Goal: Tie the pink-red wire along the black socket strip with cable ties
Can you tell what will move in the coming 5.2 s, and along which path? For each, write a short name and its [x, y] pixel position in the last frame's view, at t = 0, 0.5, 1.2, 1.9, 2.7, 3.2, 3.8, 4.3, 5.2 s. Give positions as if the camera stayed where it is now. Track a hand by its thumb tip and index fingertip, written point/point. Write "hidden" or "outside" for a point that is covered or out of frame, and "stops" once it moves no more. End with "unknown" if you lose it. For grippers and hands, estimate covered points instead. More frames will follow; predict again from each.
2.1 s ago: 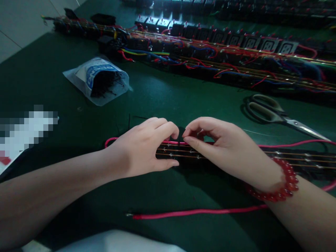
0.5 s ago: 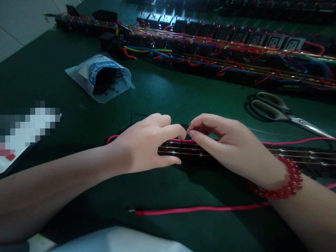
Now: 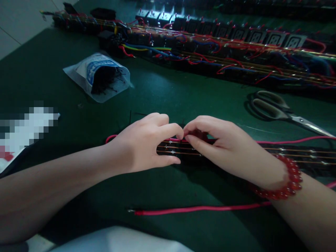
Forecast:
right hand: [188, 135]/[183, 139] [189, 135]/[184, 140] [188, 135]/[179, 137] [190, 130]/[183, 111] [186, 133]/[183, 135] [187, 132]/[188, 137] [187, 135]/[184, 138] [188, 137]/[181, 140] [188, 136]/[180, 140]

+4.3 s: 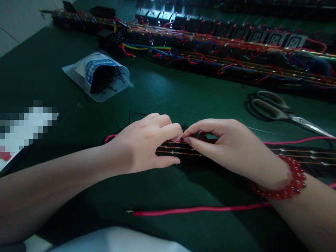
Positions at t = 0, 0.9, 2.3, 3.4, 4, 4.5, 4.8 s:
black cable tie: [143, 114] [143, 114] [143, 114] [156, 123] [156, 122] hidden hidden
left hand: [173, 155]/[173, 141] [173, 154]/[177, 138] [147, 117]/[160, 106] [155, 124]/[164, 123] [158, 123]/[160, 125] [160, 109]/[165, 113] [177, 139]/[185, 140]

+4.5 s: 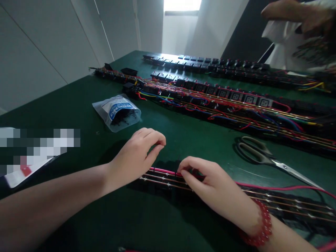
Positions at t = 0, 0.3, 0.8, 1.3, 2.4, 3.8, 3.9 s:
scissors with grey-black handles: [272, 161] [272, 161] [272, 161] [272, 161] [273, 161] [211, 155] [206, 154]
black cable tie: [176, 172] [178, 173] [175, 171] [176, 170] [174, 165] stops
black cable tie: hidden hidden hidden [184, 168] [204, 160] stops
left hand: [160, 146]/[164, 149] [171, 173]/[178, 175] [171, 171]/[175, 170] [172, 174]/[175, 171] [171, 185]/[176, 174] [171, 184]/[174, 175] [171, 184]/[173, 175]
right hand: [183, 170]/[178, 176] [182, 177]/[178, 177] [179, 176]/[176, 174] [194, 168]/[190, 172] [244, 151]/[244, 143] unknown

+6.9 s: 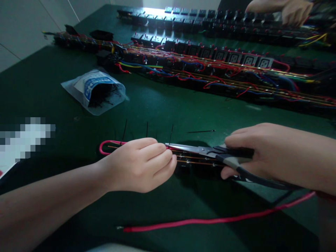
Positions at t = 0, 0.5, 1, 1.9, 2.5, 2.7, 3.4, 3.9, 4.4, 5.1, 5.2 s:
black socket strip with copper rails: [208, 163] [215, 163] [223, 162] [228, 166] [228, 165] [228, 165] [228, 166] [243, 168] stops
pink-red wire: [167, 148] [174, 149] [182, 144] [188, 146] [188, 146] [188, 146] [188, 146] [204, 145] stops
scissors with grey-black handles: hidden [207, 142] [211, 141] [209, 147] [209, 146] [210, 145] [211, 136] [213, 137] [211, 142] [206, 142] [205, 142]
left hand: [170, 167]/[173, 160] [170, 169]/[185, 163] [172, 170]/[181, 162] [170, 178]/[178, 164] [171, 175]/[178, 163] [171, 173]/[176, 165] [172, 168]/[173, 156] [160, 132]/[157, 133] [160, 133]/[155, 140] [159, 131]/[158, 141] [159, 131]/[158, 141]

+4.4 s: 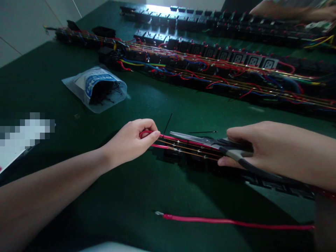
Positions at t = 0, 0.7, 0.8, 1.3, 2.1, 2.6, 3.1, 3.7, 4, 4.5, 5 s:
scissors with grey-black handles: [213, 143] [208, 143] [207, 143] [204, 145] [204, 145] [204, 144] [206, 146] [206, 147] [204, 145] [208, 142] [228, 126]
left hand: [161, 132]/[156, 139] [161, 131]/[159, 141] [161, 131]/[159, 140] [160, 131]/[161, 134] [160, 131]/[161, 135] [160, 130]/[160, 134] [160, 130]/[161, 135] [160, 131]/[160, 136] [160, 131]/[160, 136] [160, 131]/[160, 137] [151, 132]/[156, 138]
right hand: [215, 160]/[233, 156] [210, 159]/[228, 154] [208, 159]/[226, 154] [205, 158]/[223, 154] [204, 159]/[222, 156] [205, 157]/[223, 156] [203, 159]/[222, 160] [203, 160]/[221, 160] [206, 161]/[222, 158] [208, 159]/[225, 155] [231, 133]/[239, 134]

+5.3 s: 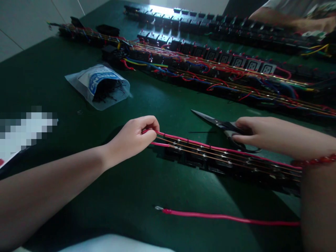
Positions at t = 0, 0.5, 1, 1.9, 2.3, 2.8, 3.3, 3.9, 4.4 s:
black socket strip with copper rails: [246, 167] [245, 168] [250, 165] [210, 156] [195, 155] [194, 159] [194, 159] [192, 159] [191, 159]
pink-red wire: [206, 146] [204, 146] [203, 143] [169, 139] [155, 139] [154, 140] [154, 140] stops
black cable tie: [203, 132] [203, 132] [203, 132] [203, 132] [203, 132] [203, 132] [205, 132] [187, 133] [179, 148]
left hand: [155, 131]/[158, 137] [154, 131]/[154, 134] [151, 125]/[155, 131] [171, 153]/[168, 139] [172, 157]/[168, 142] [174, 160]/[166, 144] [173, 158]/[167, 144] [172, 159]/[163, 145] [171, 156]/[171, 143]
right hand: [230, 132]/[233, 133] [230, 132]/[234, 133] [228, 158]/[232, 155] [206, 161]/[204, 151] [194, 159]/[190, 151] [218, 130]/[212, 129] [215, 132]/[216, 139] [197, 137]/[193, 141] [188, 158]/[182, 163]

